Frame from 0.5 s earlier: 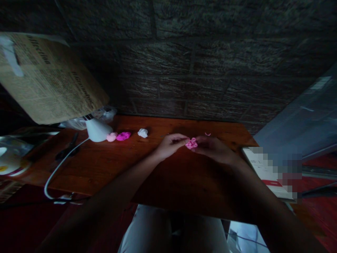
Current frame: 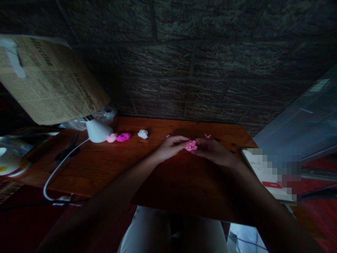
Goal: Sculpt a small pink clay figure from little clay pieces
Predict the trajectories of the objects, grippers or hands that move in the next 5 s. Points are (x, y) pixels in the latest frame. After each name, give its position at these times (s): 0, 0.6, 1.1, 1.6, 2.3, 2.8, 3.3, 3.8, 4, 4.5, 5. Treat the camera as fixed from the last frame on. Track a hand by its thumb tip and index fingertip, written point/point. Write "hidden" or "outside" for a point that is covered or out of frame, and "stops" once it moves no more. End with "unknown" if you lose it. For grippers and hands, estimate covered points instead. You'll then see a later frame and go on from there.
pink clay flower: (191, 146) (196, 143) (200, 148) (202, 147) (203, 147) (203, 147) (202, 144) (202, 147) (203, 146) (204, 144) (205, 144)
left hand: (189, 143)/(192, 142) (189, 142)/(190, 142) (190, 146)/(191, 145) (190, 146)/(191, 146) (190, 146)/(191, 147) (190, 147)/(191, 147) (190, 148)/(192, 147) (201, 153)/(200, 149) (200, 150)/(199, 147) (202, 148)/(201, 145) (203, 148)/(202, 145)
right hand: (191, 152)/(188, 149) (196, 150)/(193, 146) (201, 154)/(197, 152) (203, 152)/(200, 151) (204, 153)/(199, 151) (205, 153)/(199, 149) (204, 150)/(201, 148) (204, 153)/(203, 151) (210, 155)/(206, 151) (209, 148)/(206, 143) (208, 146)/(206, 143)

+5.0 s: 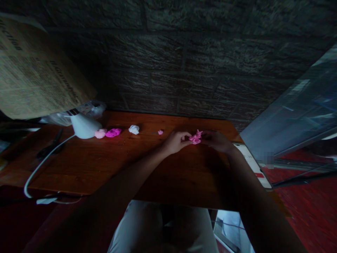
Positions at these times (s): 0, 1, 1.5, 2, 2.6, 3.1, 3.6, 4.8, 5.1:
small pink clay petal piece: hidden hidden hidden (178, 141) (170, 142) (170, 143) (173, 140) stops
left hand: (193, 143)/(193, 140) (192, 143)/(191, 137) (176, 126)/(182, 134) (178, 130)/(182, 134) (172, 143)/(173, 140) (171, 145)/(172, 143) (173, 143)/(175, 144) (173, 139)/(171, 146) (173, 139)/(170, 148)
right hand: (198, 141)/(196, 138) (200, 143)/(198, 138) (179, 142)/(176, 138) (180, 142)/(176, 140) (172, 145)/(168, 142) (171, 146)/(166, 144) (174, 144)/(170, 143) stops

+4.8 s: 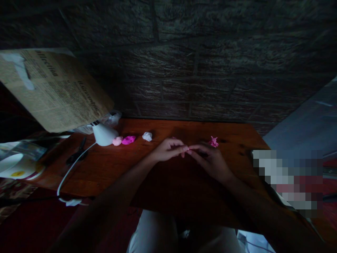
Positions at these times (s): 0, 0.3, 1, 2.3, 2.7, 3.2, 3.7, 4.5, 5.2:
small pink clay petal piece: (188, 149) (188, 149) (187, 152) (189, 151) (189, 148) (191, 149) (191, 146) (190, 145) (185, 141)
left hand: (188, 148)/(185, 155) (188, 147)/(185, 156) (186, 152)/(186, 156) (187, 152)/(189, 151) (190, 153)/(190, 149) (189, 151)/(188, 151) (191, 148)/(192, 147) (191, 148)/(196, 147) (189, 144)/(186, 144)

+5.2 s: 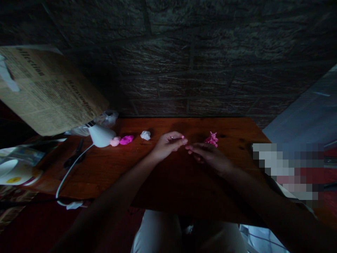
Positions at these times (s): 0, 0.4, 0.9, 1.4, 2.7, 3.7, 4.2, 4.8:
small pink clay petal piece: (183, 138) (182, 139) (186, 140) (188, 145) stops
left hand: (188, 141)/(185, 141) (188, 143)/(184, 141) (189, 144)/(190, 144) (191, 151)/(191, 141) (190, 148)/(190, 148) stops
right hand: (188, 147)/(187, 151) (186, 149)/(185, 154) (190, 145)/(190, 144) (190, 149)/(185, 147) (190, 147)/(186, 148) stops

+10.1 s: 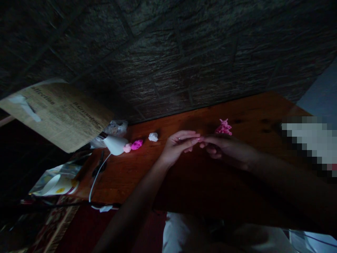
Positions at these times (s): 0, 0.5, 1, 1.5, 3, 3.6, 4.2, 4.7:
right hand: (197, 139)/(200, 143) (196, 141)/(198, 144) (198, 141)/(198, 145) (198, 141)/(198, 148) (196, 143)/(194, 149) (196, 141)/(197, 150) stops

